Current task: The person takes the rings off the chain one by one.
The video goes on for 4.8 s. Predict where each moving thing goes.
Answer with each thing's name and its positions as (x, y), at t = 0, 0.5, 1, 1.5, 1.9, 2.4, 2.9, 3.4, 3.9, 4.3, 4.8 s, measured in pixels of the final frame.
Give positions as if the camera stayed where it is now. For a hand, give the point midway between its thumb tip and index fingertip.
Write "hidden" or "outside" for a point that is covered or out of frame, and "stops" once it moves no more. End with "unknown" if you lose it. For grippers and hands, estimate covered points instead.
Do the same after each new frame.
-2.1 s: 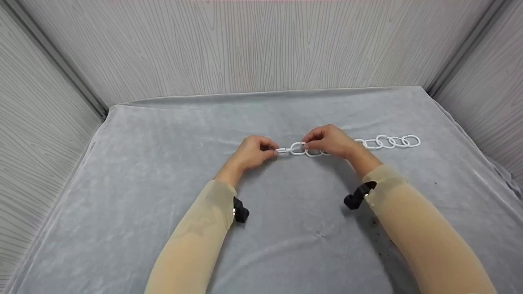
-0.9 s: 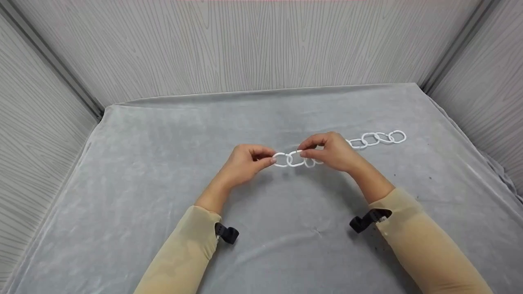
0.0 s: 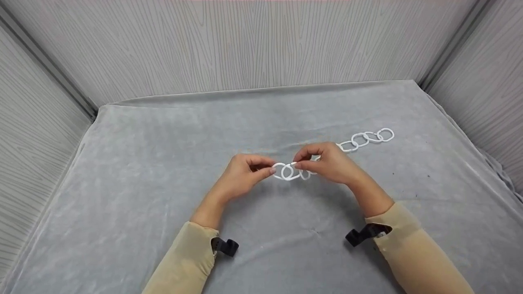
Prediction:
white plastic ring: (279, 171) (284, 174) (282, 175) (281, 177) (282, 178) stops

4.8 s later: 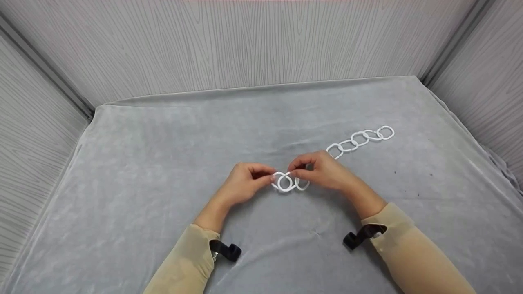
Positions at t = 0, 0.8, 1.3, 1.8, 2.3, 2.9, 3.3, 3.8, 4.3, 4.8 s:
white plastic ring: (281, 181) (281, 182) (281, 182) (280, 183) (279, 180) (267, 165) (251, 152) (239, 153) stops
left hand: (274, 172) (273, 172) (273, 172) (273, 173) (270, 169) (257, 157) (240, 145) (230, 145) stops

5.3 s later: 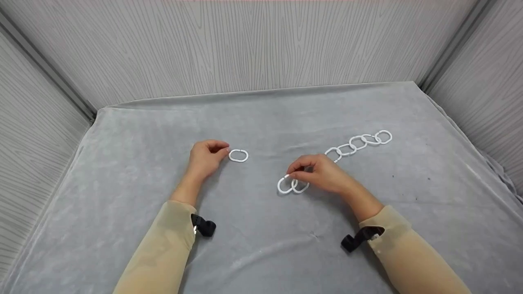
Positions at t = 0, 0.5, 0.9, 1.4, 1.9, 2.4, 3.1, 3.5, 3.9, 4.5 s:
white plastic ring: (286, 185) (286, 182) (286, 181) (287, 178) (287, 176) (286, 175) (285, 174) stops
left hand: (226, 144) (254, 148) (263, 156) (272, 165) (277, 170) (277, 172) (274, 170) stops
right hand: (286, 171) (286, 169) (286, 169) (287, 166) (287, 164) (287, 164) (291, 161) stops

